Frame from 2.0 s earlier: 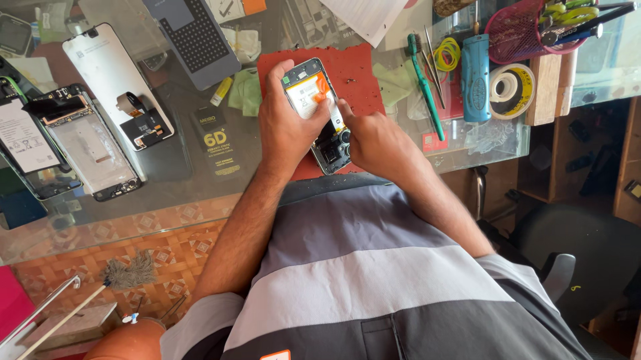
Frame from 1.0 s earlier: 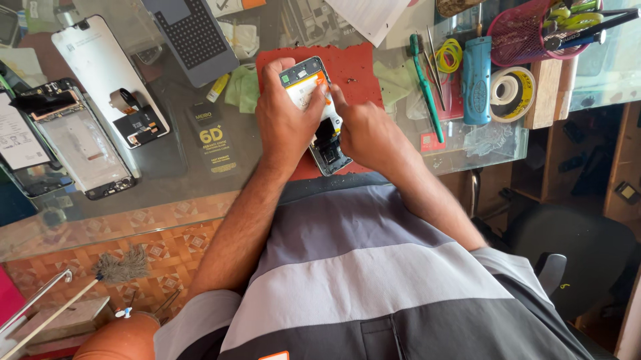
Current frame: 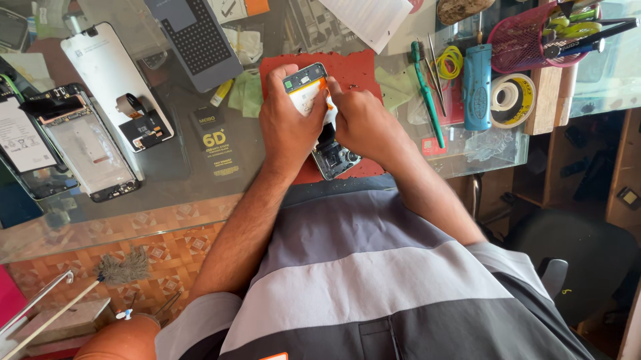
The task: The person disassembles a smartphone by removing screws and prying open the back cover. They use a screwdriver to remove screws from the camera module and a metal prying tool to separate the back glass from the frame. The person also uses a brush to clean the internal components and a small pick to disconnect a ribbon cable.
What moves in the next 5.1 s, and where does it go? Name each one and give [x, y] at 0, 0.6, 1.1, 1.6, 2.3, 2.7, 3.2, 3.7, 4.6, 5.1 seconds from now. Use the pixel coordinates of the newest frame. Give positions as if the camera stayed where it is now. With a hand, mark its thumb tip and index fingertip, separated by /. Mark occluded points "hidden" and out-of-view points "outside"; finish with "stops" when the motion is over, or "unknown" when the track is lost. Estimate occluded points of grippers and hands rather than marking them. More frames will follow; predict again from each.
thin metal prying tool: hidden hidden hidden hidden hidden hidden hidden hidden [390, 180] [398, 170]
right hand: [349, 122]/[336, 83] [347, 113]/[334, 76] [347, 112]/[332, 76] [342, 101]/[329, 93] [338, 99]/[320, 80] [344, 103]/[328, 79] [361, 131]/[344, 97] [373, 143]/[359, 109] [402, 154]/[383, 137] [386, 156]/[384, 141]

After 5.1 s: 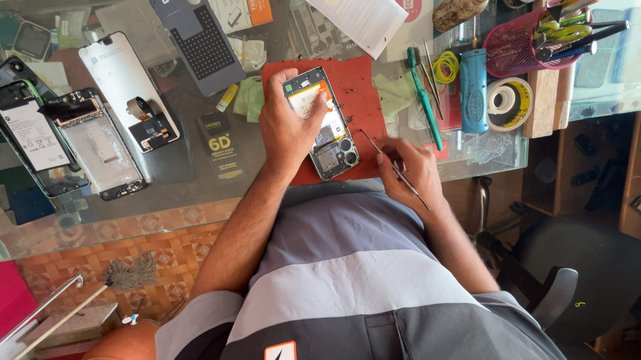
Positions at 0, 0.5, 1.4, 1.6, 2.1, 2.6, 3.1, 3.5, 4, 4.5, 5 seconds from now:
thin metal prying tool: [396, 170] [384, 175] [382, 183] [377, 173] [372, 171] [373, 168] [370, 162] [381, 165] [379, 160] [384, 176] [375, 167]
right hand: [384, 156]/[383, 142] [370, 161]/[363, 141] [370, 167]/[359, 150] [364, 156]/[354, 138] [361, 155]/[350, 133] [362, 152]/[350, 131] [360, 148]/[350, 125] [360, 139]/[350, 129] [361, 138]/[351, 126] [367, 152]/[357, 138] [360, 147]/[349, 128]

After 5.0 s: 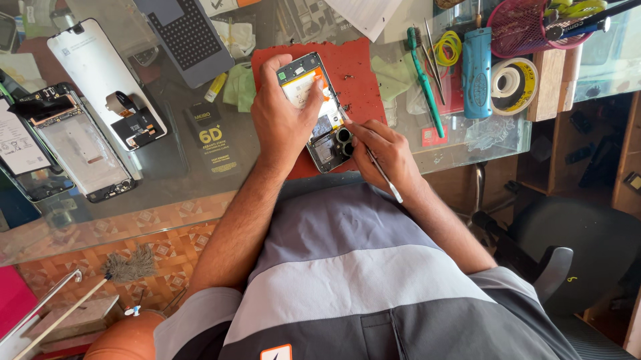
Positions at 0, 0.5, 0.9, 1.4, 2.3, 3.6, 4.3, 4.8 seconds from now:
thin metal prying tool: [375, 161] [352, 110] [353, 109] [349, 95] [346, 112] stops
right hand: [358, 140]/[346, 121] [334, 90]/[324, 69] [331, 85]/[319, 66] [336, 79]/[326, 64] [329, 85]/[323, 63] [329, 79]/[324, 62] stops

